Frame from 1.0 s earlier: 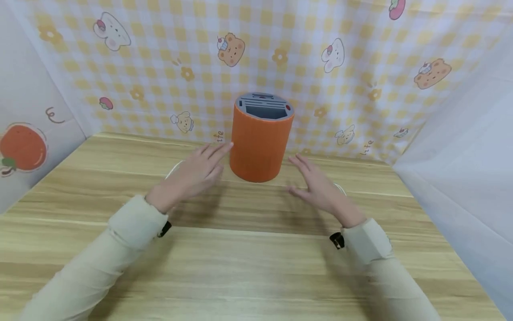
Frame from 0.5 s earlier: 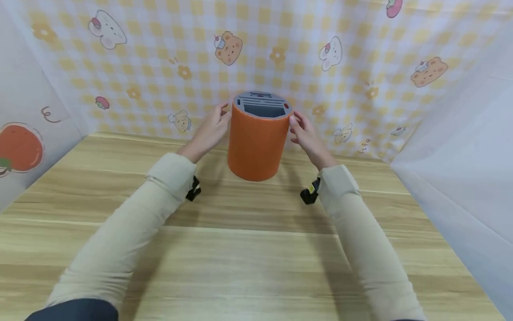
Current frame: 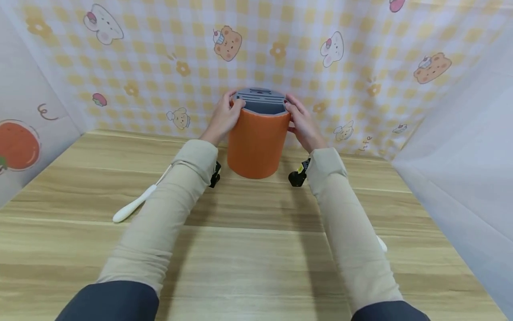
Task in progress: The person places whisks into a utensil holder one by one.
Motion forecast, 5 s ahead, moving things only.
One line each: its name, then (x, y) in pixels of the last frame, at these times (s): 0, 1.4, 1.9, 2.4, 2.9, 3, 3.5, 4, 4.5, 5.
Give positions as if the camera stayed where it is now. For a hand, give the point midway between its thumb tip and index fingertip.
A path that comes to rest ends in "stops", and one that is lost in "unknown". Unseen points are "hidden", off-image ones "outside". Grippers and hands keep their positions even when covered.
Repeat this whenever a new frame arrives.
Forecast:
orange utensil holder: (258, 136) (260, 141) (260, 146) (261, 150) (261, 156) (261, 158) (261, 163) (262, 168) (262, 173) (263, 176)
left hand: (236, 92) (236, 95) (237, 101) (237, 106) (236, 111) (236, 111) (236, 116) (235, 122) (235, 127) (236, 130)
right hand: (284, 97) (287, 106) (289, 112) (291, 118) (293, 125) (293, 126) (296, 133) (298, 140) (299, 144) (301, 147)

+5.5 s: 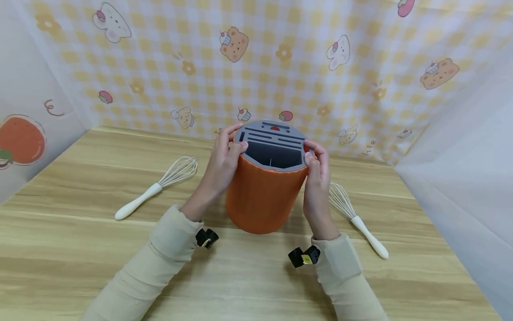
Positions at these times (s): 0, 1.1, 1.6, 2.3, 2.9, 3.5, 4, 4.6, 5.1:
white whisk: (156, 188) (156, 188) (156, 188) (156, 187) (160, 174) (158, 135) (149, 103) (182, 103) (224, 126)
left hand: (240, 132) (196, 141) (167, 166) (160, 187) (164, 168) (159, 130) (147, 97) (185, 100) (232, 128)

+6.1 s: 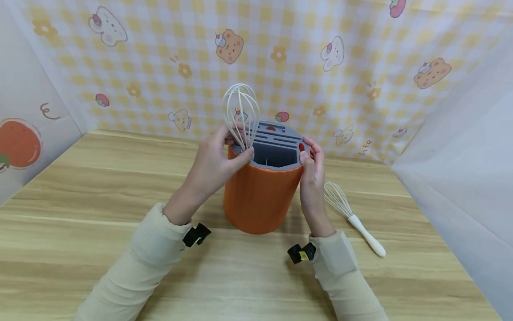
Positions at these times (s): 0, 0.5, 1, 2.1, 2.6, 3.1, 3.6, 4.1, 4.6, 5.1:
white whisk: (244, 138) (252, 145) stops
left hand: (246, 139) (251, 131) (247, 131) (229, 123) (234, 132) stops
right hand: (302, 145) (303, 145) (303, 145) (303, 146) (303, 146) (303, 146) (303, 145) (302, 145) (324, 151) (339, 184)

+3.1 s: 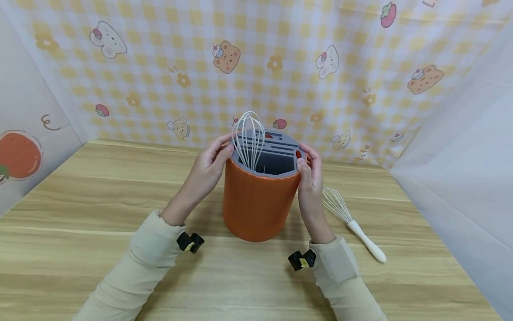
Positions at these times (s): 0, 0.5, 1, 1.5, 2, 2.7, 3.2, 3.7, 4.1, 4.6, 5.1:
white whisk: (352, 224) (352, 224) (352, 224) (352, 224) (352, 224) (352, 224) (354, 219) (357, 193) (361, 169) (377, 147) (380, 140)
right hand: (299, 152) (300, 151) (299, 151) (320, 156) (336, 189) (342, 227) (345, 221) (348, 191) (355, 167) (364, 148) (364, 137)

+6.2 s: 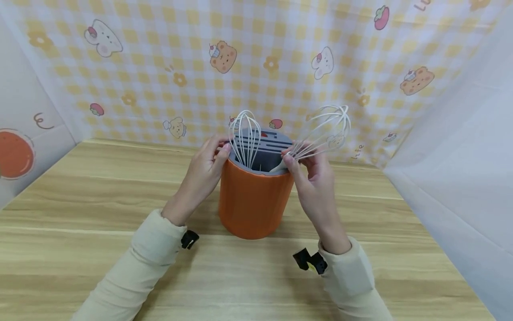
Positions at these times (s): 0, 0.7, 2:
white whisk: (301, 151) (292, 157) (268, 158)
right hand: (287, 152) (285, 151) (277, 158)

